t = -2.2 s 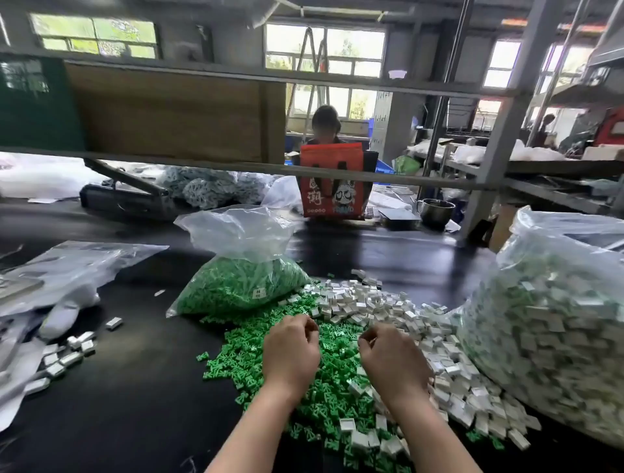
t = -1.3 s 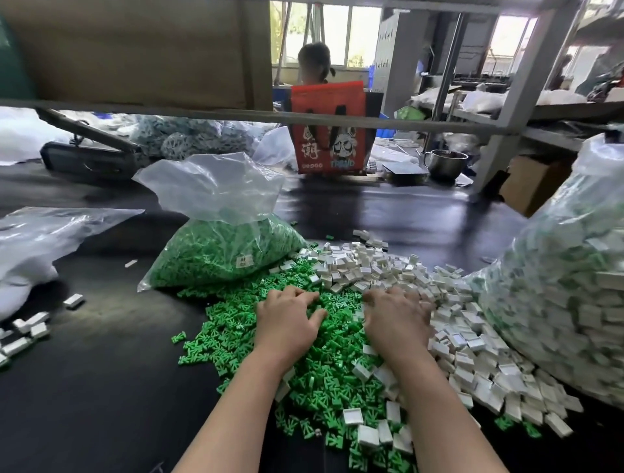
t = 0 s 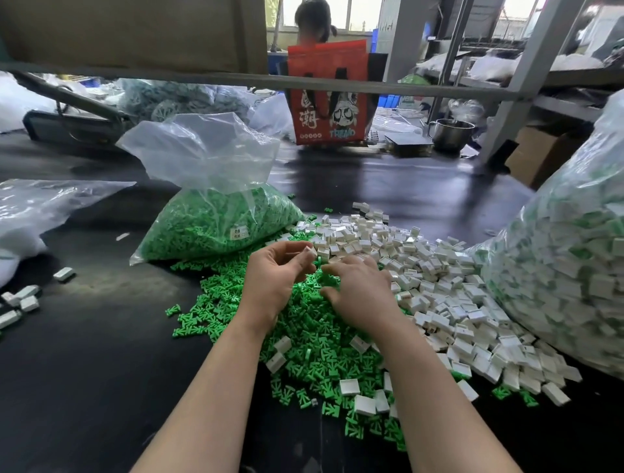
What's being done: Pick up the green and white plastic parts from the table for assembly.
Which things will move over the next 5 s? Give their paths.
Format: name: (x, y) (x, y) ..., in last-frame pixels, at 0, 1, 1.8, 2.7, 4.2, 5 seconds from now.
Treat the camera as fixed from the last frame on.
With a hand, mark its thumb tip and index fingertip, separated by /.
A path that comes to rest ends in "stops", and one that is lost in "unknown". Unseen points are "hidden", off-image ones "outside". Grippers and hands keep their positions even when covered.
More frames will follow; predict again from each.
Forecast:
right hand: (317, 285)/(319, 262) (324, 256)/(328, 244) (330, 251)/(332, 238) (325, 251)/(327, 243) (321, 258)/(320, 262) (324, 246)/(322, 258)

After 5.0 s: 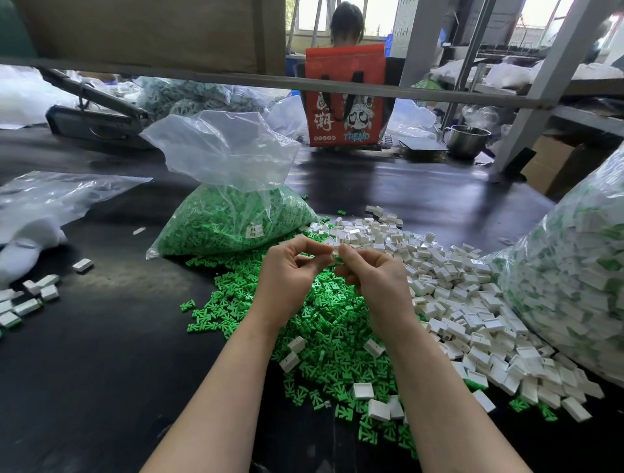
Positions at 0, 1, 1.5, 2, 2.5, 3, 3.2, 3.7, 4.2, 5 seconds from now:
green plastic clip: (337, 251) (333, 254) (333, 260) (333, 264) (334, 264) (333, 263) (334, 256) (335, 258) (337, 260) (333, 264)
right hand: (340, 248)/(338, 259) (334, 257)/(339, 250) (338, 262)/(339, 262) (335, 265)/(335, 265) (333, 266)/(335, 265) (331, 265)/(332, 265) (336, 260)/(336, 259) (336, 257)/(335, 257) (338, 262)/(342, 263) (334, 263)/(336, 264)

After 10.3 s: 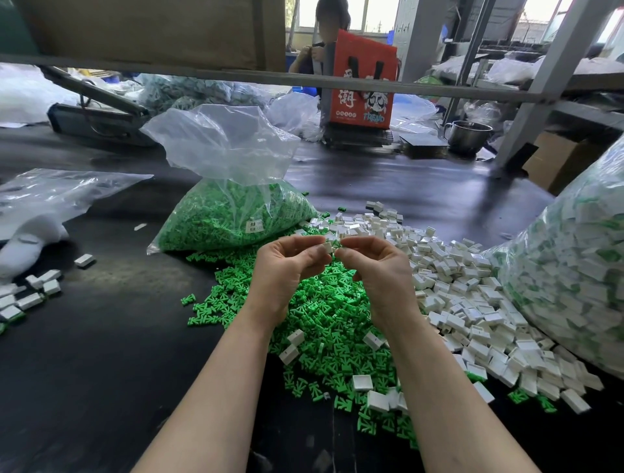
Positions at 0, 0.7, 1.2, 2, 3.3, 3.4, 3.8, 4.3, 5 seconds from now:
right hand: (338, 253)/(342, 245) (339, 251)/(339, 243) (347, 243)/(351, 243) (339, 244)/(346, 243) (337, 257)/(337, 261) stops

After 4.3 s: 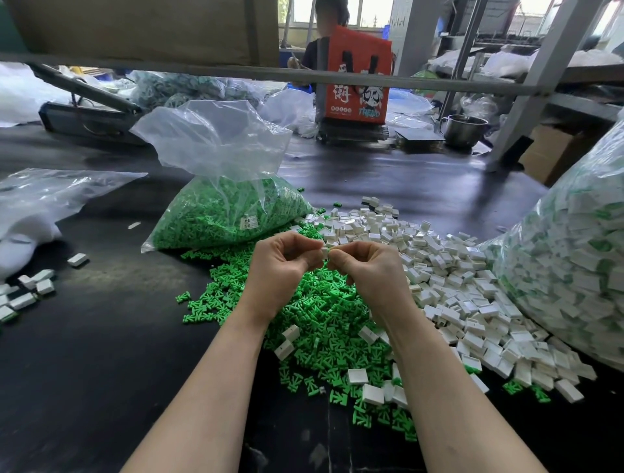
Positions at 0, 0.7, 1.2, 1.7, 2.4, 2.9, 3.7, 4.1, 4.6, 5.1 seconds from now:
green plastic clip: (328, 253) (327, 252) (328, 243) (332, 240) (336, 240) hidden hidden hidden hidden (334, 250)
left hand: (324, 255)/(325, 248) (323, 255)/(326, 247) (325, 246)/(324, 239) (325, 245)/(324, 239) (334, 244)/(337, 237) (327, 247)/(333, 245) (329, 248)/(334, 250) stops
right hand: (329, 254)/(330, 255) (327, 253)/(328, 254) (332, 244)/(332, 243) (335, 234)/(332, 246) (336, 232)/(312, 259) (328, 239)/(306, 250) (329, 238)/(309, 262) (329, 240)/(310, 262) (329, 241)/(312, 265) (338, 234)/(308, 261)

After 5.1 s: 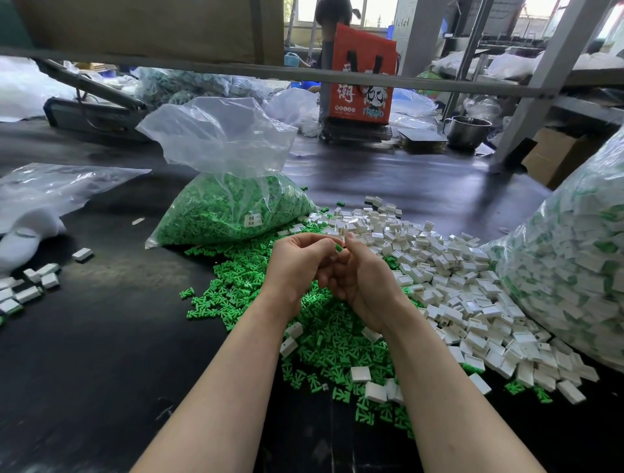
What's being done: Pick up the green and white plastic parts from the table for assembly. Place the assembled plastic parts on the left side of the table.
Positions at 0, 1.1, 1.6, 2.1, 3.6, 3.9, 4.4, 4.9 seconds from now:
white plastic housing: (338, 245) (337, 246) (335, 241) hidden (149, 277) stops
green plastic clip: (338, 249) (337, 243) (333, 235) hidden hidden hidden hidden hidden
white plastic housing: hidden hidden hidden hidden hidden (346, 248) (329, 247) (331, 244)
left hand: (332, 251)/(340, 248) (334, 250)/(339, 250) (331, 241)/(333, 236) (162, 260)/(161, 254) (337, 254)/(340, 242) (347, 258)/(351, 243) (337, 251)/(334, 232) (339, 251)/(331, 238)
right hand: (342, 233)/(312, 259) (341, 241)/(315, 260) (342, 236)/(319, 258) (348, 247)/(347, 250) (392, 260)/(392, 261) (347, 247)/(354, 242) (331, 279)/(332, 271) (331, 280)/(337, 277)

